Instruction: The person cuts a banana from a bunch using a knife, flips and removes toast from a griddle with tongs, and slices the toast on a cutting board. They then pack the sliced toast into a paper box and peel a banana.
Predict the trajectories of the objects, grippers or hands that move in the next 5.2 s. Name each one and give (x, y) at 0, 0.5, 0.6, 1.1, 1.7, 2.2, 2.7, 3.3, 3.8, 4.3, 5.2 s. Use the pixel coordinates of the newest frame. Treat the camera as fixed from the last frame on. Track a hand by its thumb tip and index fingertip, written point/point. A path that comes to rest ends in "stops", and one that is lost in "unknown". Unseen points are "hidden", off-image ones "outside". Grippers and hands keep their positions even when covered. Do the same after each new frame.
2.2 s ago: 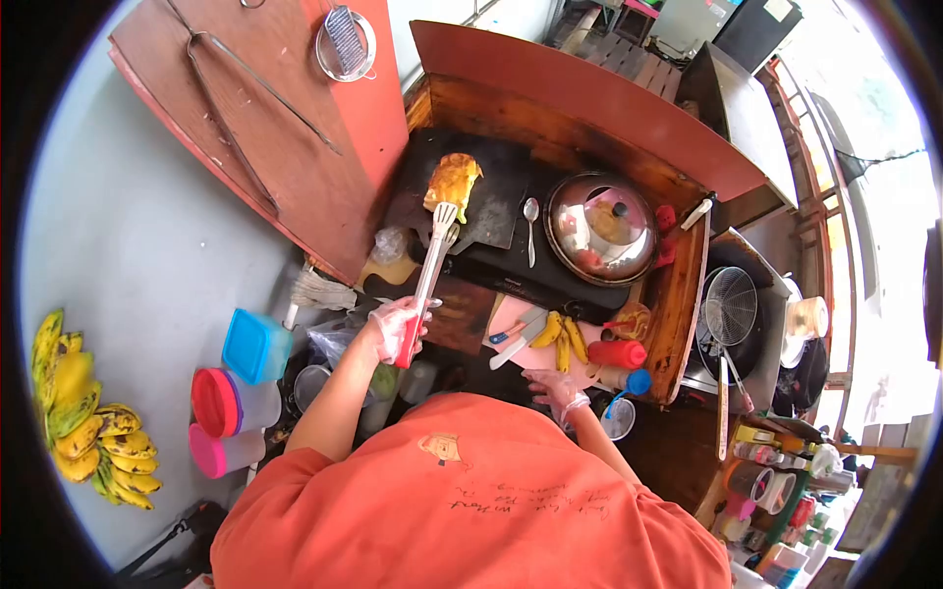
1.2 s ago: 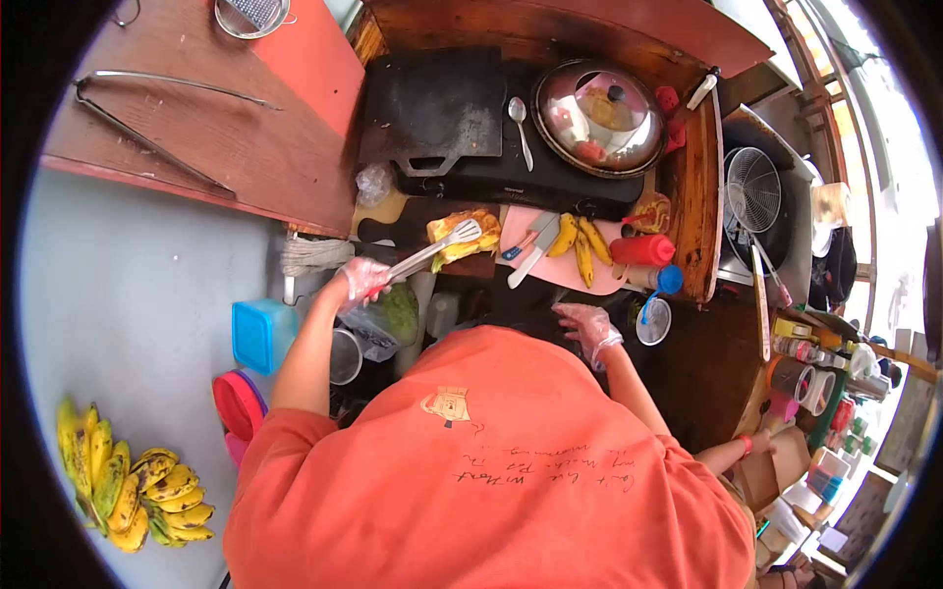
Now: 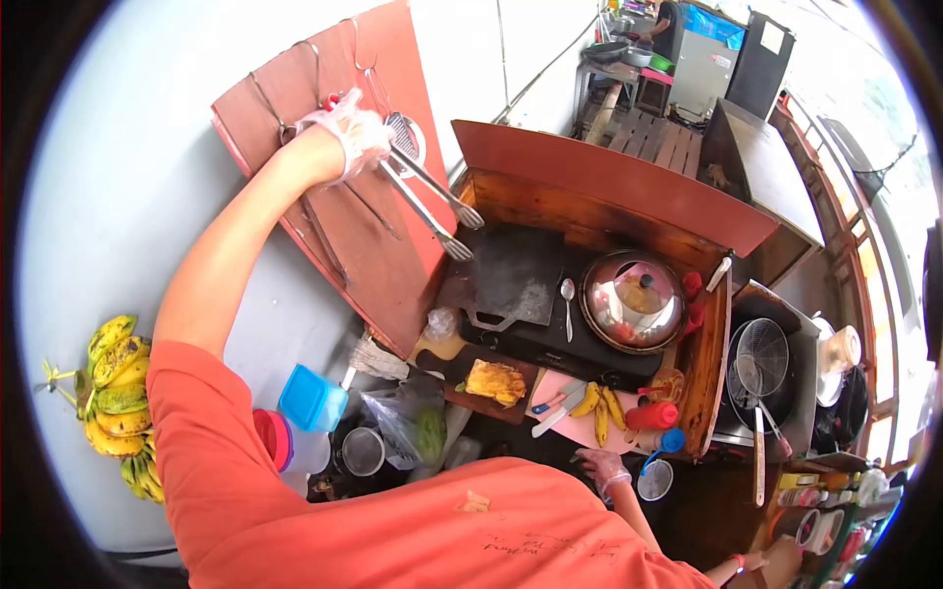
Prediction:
red-handled metal tongs: (408, 177) (359, 183) stops
white-handled knife: (558, 414) (558, 414) (558, 414) (553, 411) (457, 384) (467, 383) (477, 389) (478, 391) (479, 394) (480, 392) (491, 390)
left hand: (372, 154)/(375, 156) (511, 340)/(514, 331) (544, 406)/(550, 397) (534, 434)/(533, 426) (454, 414)/(446, 392) (464, 413)/(459, 384) (470, 417)/(473, 390) (472, 420)/(471, 390) (474, 420)/(473, 391) (478, 419)/(477, 389) (489, 417)/(486, 385)
right hand: (585, 451)/(579, 452) (575, 448)/(572, 446) (569, 444)/(566, 439) (573, 423)/(575, 416) (491, 391)/(492, 376) (490, 391)/(493, 377) (490, 392)/(496, 381) (489, 393)/(494, 381) (494, 398)/(498, 380) (497, 400)/(501, 383) (505, 393)/(511, 377)

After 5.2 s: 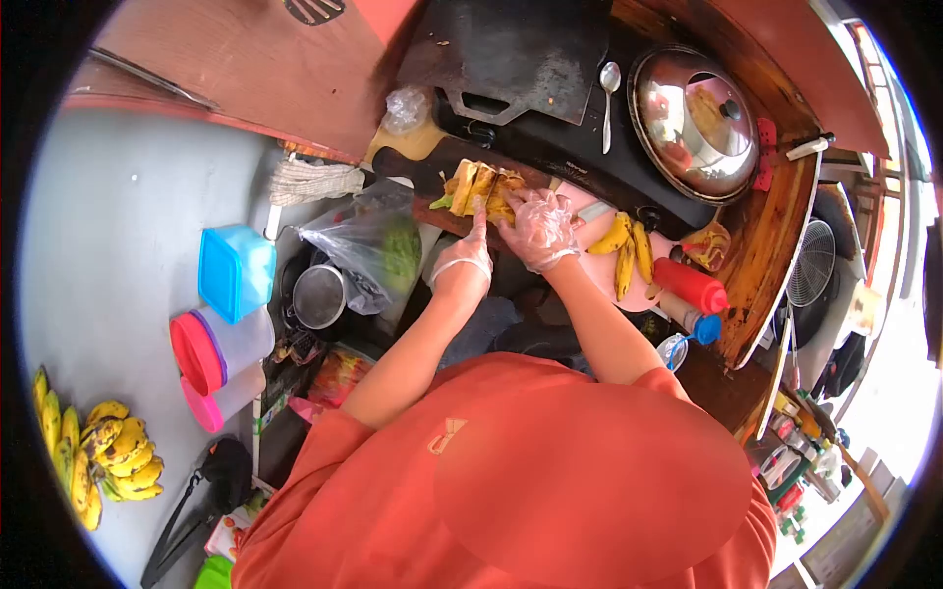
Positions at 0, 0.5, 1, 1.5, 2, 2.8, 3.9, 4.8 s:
white-handled knife: (482, 209) (485, 207) (486, 206) (483, 199) (499, 203) (499, 213) (494, 222) (440, 218)
left hand: (479, 257)/(475, 207) (481, 254)/(480, 207) (480, 248)/(479, 202) (473, 265)/(478, 204) (493, 264)/(494, 205) (490, 262)/(494, 213) (486, 278)/(487, 225) (434, 268)/(435, 221)
right hand: (504, 222)/(512, 196) (510, 219)/(512, 200) (511, 216)/(512, 191) (519, 217)/(524, 197) (529, 207)/(542, 206) (520, 212)/(535, 213) (533, 208)/(538, 215) (531, 203)/(533, 214)

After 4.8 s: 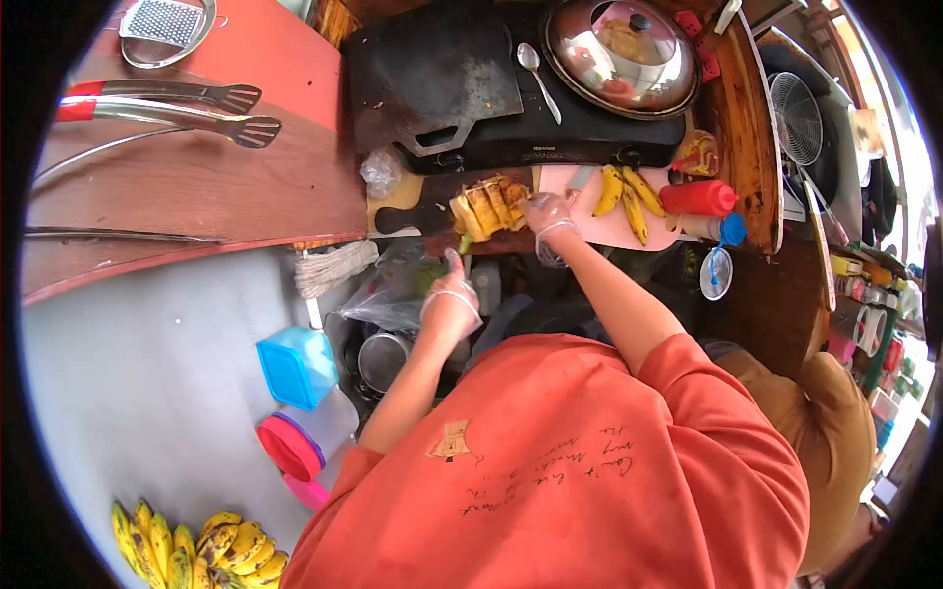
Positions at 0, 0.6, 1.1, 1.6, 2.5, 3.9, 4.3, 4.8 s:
white-handled knife: (449, 247) (471, 204) (484, 196) (480, 196) (468, 215) (473, 211) (475, 217) (469, 219)
left hand: (463, 292)/(446, 252) (446, 251)/(455, 210) (458, 226)/(475, 201) (462, 221)/(472, 203) (450, 246)/(465, 217) (456, 243)/(468, 211) (456, 253)/(466, 220) (449, 253)/(464, 219)
right hand: (521, 198)/(530, 207) (505, 209)/(539, 183) (475, 229)/(524, 185) (477, 234)/(513, 186) (468, 235)/(487, 189) (477, 241)/(503, 190) stops

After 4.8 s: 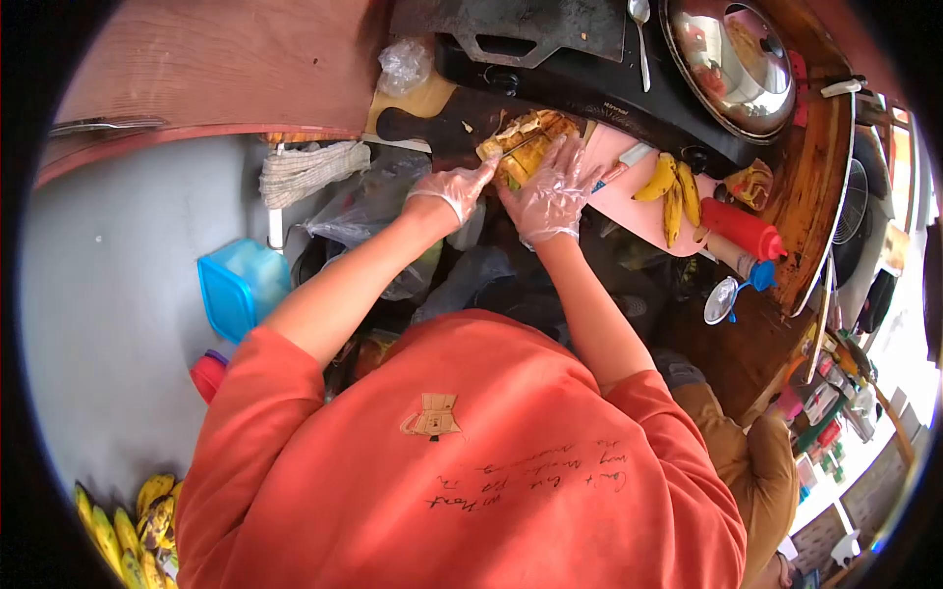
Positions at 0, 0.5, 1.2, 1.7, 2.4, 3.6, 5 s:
white-handled knife: (501, 155) (494, 159) (533, 151) (542, 154) (522, 164) (513, 172) (449, 212)
left hand: (464, 188)/(494, 153) (459, 192)/(487, 156) (499, 183)/(529, 147) (506, 189)/(530, 154) (486, 196)/(518, 167) (479, 197)/(507, 165) (407, 257)/(427, 222)
right hand: (504, 186)/(564, 138) (504, 184)/(565, 139) (516, 190)/(582, 152) (516, 192)/(575, 154) stops

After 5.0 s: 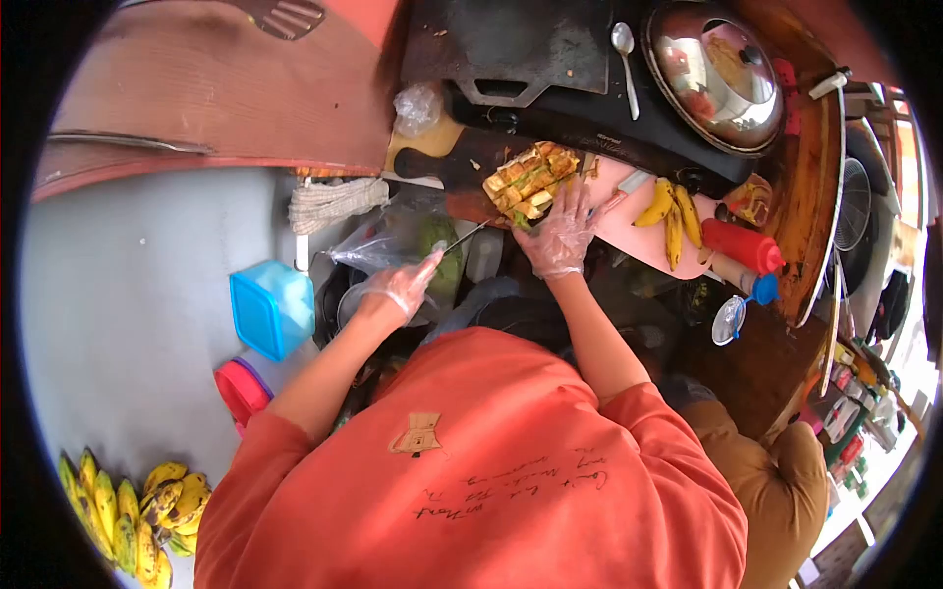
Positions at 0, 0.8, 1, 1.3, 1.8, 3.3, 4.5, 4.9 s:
white-handled knife: (458, 241) (609, 196) (623, 199) (632, 198) hidden hidden (600, 207) (600, 207)
left hand: (420, 283)/(438, 250) (588, 229)/(578, 221) (607, 230)/(601, 222) (611, 220)/(613, 213) (779, 312)/(782, 287) (874, 468)/(878, 467) (854, 478)/(865, 471) unknown
right hand: (518, 224)/(568, 185) (635, 368)/(654, 360) (652, 397)/(660, 393) (737, 428)/(730, 425) (849, 456)/(850, 448) unknown

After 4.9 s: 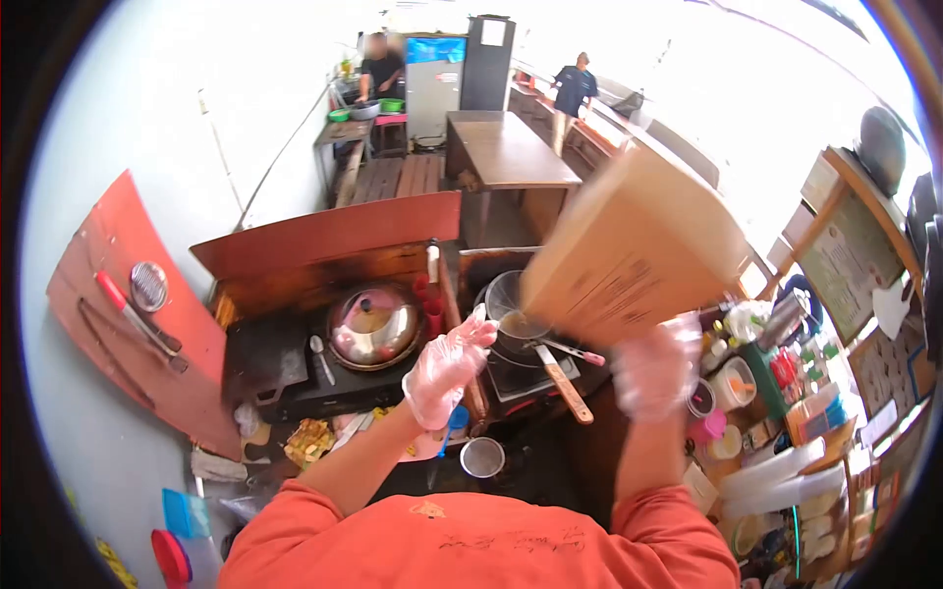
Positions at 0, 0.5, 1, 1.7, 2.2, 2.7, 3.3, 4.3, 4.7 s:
brown paper box: (634, 250) (416, 366) (396, 449) (316, 457) (311, 459) (331, 461) (344, 458) (344, 461) (347, 444)
left hand: (475, 360)/(486, 322) (367, 404)/(383, 375) (383, 486)/(386, 465) (288, 476)/(299, 476) (286, 483)/(299, 481) (295, 491)/(318, 494) (310, 485)/(328, 485) (316, 492)/(330, 483) (319, 475)/(327, 461)
right hand: (637, 324)/(625, 303) (458, 426)/(440, 414) (436, 468)/(425, 454) (325, 476)/(334, 460) (315, 482)/(321, 463) (344, 484)/(350, 476) (363, 488)/(367, 484) (374, 513)/(371, 494) (367, 476)/(373, 463)

